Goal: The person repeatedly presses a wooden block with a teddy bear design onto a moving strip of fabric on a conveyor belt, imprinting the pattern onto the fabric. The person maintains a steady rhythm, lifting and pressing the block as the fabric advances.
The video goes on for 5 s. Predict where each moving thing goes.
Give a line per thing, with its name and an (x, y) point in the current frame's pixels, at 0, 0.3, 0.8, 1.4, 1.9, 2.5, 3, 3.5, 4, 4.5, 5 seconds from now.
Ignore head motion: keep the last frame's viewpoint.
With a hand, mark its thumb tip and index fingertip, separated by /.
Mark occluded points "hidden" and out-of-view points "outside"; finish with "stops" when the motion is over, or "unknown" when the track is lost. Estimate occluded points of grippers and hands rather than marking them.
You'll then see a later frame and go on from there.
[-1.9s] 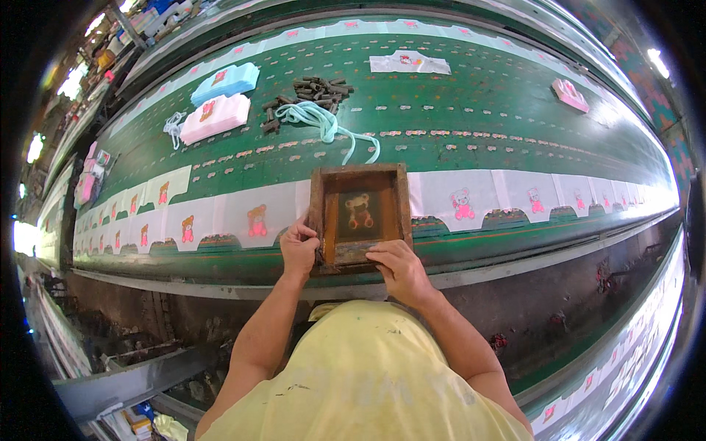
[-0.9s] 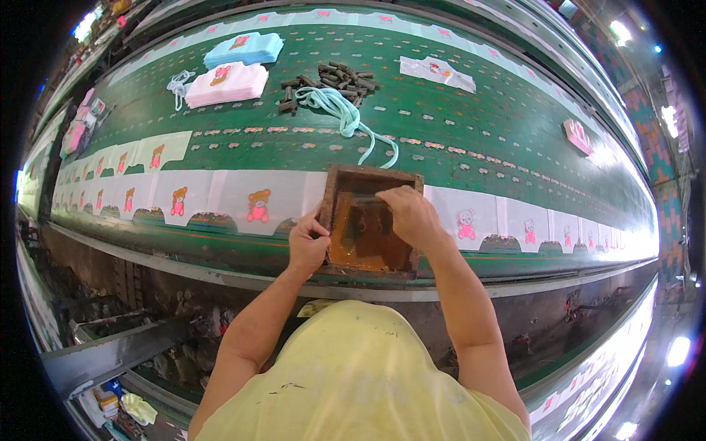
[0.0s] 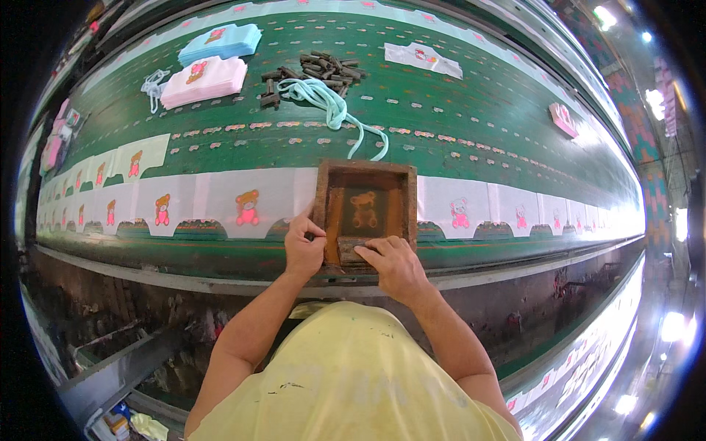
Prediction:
wooden screen-printing frame with teddy bear stencil: (365, 216) (364, 219) (394, 218) (457, 217) (447, 217) (450, 215) (455, 218) (455, 220) (460, 220) (504, 220) (518, 221)
small ink-stained squeegee: (360, 250) (360, 260) (391, 261) (453, 251) (463, 254) (467, 237) (460, 198) (458, 251) (460, 255) (501, 251) (516, 248)
left hand: (321, 237)/(319, 236) (321, 238)/(319, 237) (345, 233)/(346, 237) (407, 228)/(409, 225) (409, 231)/(411, 229) (412, 233)/(413, 231) (417, 235)/(420, 234) (420, 234)/(420, 235) (417, 234)/(419, 234) (467, 230)/(471, 222) (484, 230)/(487, 223)
right hand: (381, 265)/(359, 248) (371, 283)/(365, 260) (427, 272)/(432, 254) (485, 267)/(489, 251) (467, 272)/(467, 256) (481, 235)/(468, 222) (474, 209)/(460, 195) (470, 264)/(458, 248) (485, 261)/(491, 244) (522, 261)/(526, 247) (537, 258)/(540, 246)

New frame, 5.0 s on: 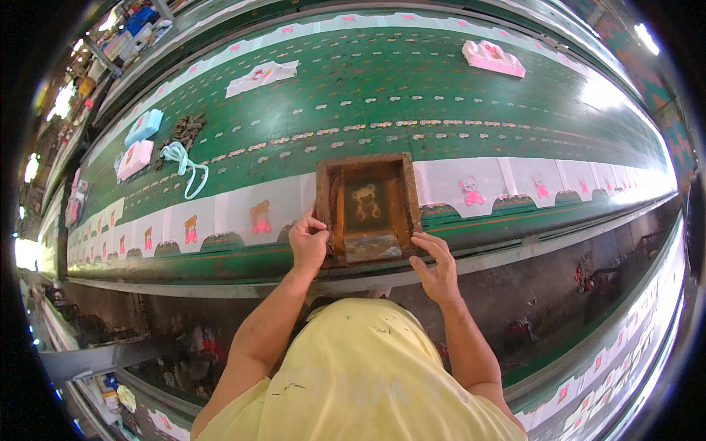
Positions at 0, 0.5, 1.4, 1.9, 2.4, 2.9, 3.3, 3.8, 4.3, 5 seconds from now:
wooden screen-printing frame with teddy bear stencil: (367, 209) (364, 210) (373, 209) (370, 212) (369, 214) (449, 200) (461, 200) (462, 200) (470, 196) (467, 202)
small ink-stained squeegee: (371, 247) (364, 246) (365, 179) (365, 244) (370, 250) (455, 238) (466, 236) (479, 226) (471, 176) (474, 221)
left hand: (324, 230)/(323, 222) (319, 234)/(318, 231) (332, 238)/(331, 235) (331, 239)/(330, 237) (327, 238)/(326, 237) (408, 223)/(408, 220) (423, 218)/(425, 215) (425, 220)/(426, 217) (429, 210)/(431, 206) (427, 214)/(428, 210)
right hand: (411, 259)/(414, 239) (379, 266)/(365, 250) (388, 184)/(368, 174) (388, 254)/(365, 239) (390, 264)/(387, 244) (506, 238)/(511, 237) (527, 238)/(529, 231) (490, 244)/(481, 226) (488, 179)/(473, 169) (491, 229)/(474, 217)

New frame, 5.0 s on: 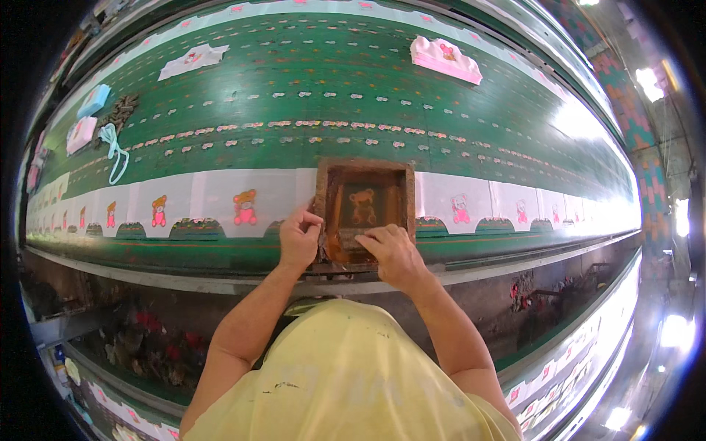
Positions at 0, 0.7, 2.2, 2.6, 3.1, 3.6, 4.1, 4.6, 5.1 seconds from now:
wooden screen-printing frame with teddy bear stencil: (365, 214) (366, 215) (446, 211) (447, 212) (446, 211) (453, 211) (455, 212) (453, 215) (483, 211)
small ink-stained squeegee: (361, 239) (367, 253) (444, 245) (463, 248) (462, 240) (462, 186) (460, 219) (464, 243) (486, 241)
left hand: (316, 222)/(318, 218) (320, 233)/(325, 220) (408, 227)/(410, 221) (410, 226)/(412, 221) (409, 226)/(410, 224) (416, 232)/(417, 229) (420, 233)/(421, 231) (415, 232)/(415, 218) (445, 230)/(449, 230)
right hand: (380, 251)/(360, 235) (442, 261)/(449, 259) (486, 260)/(491, 252) (471, 263)/(470, 251) (471, 247)/(462, 234) (476, 190)/(465, 179) (471, 231)/(459, 217) (476, 254)/(467, 241) (494, 253)/(494, 242)

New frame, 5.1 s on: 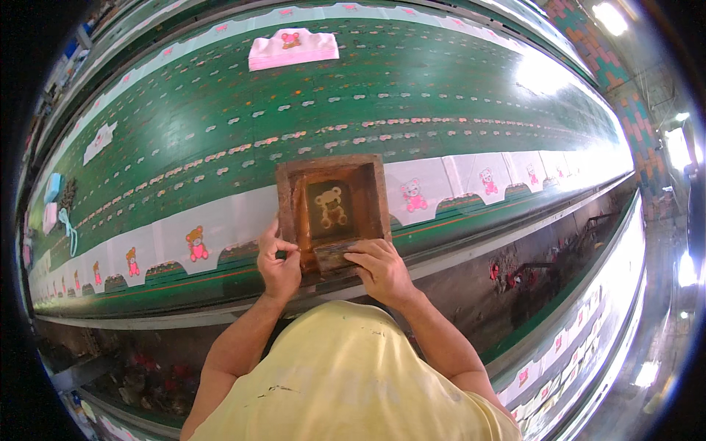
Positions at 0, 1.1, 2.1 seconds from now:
wooden screen-printing frame with teddy bear stencil: (333, 216) (410, 202) (411, 202)
small ink-stained squeegee: (339, 256) (425, 234) (410, 182)
left hand: (293, 250)/(292, 250) (361, 229)/(360, 226) (374, 231)/(374, 230)
right hand: (360, 268)/(349, 255) (441, 246)/(432, 233) (429, 186)/(408, 178)

